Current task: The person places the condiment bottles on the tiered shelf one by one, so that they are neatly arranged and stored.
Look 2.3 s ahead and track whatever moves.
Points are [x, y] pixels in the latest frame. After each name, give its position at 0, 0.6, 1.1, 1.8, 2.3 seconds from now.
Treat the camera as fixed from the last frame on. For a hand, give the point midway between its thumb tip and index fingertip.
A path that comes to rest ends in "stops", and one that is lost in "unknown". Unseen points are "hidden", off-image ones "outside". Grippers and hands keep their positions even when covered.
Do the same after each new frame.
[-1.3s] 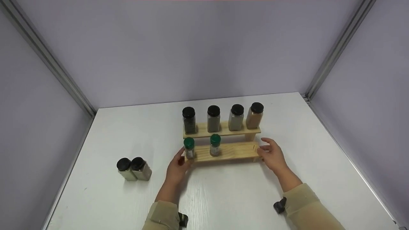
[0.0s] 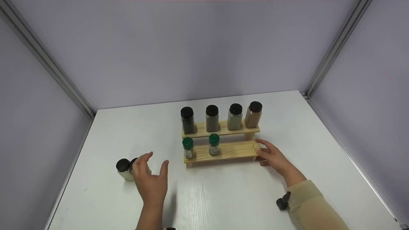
black-capped jar of brownish spice: [141, 169] [142, 168] [156, 166] [165, 169] [191, 162]
left hand: [159, 158] [147, 163] [152, 162] [166, 167] [192, 159]

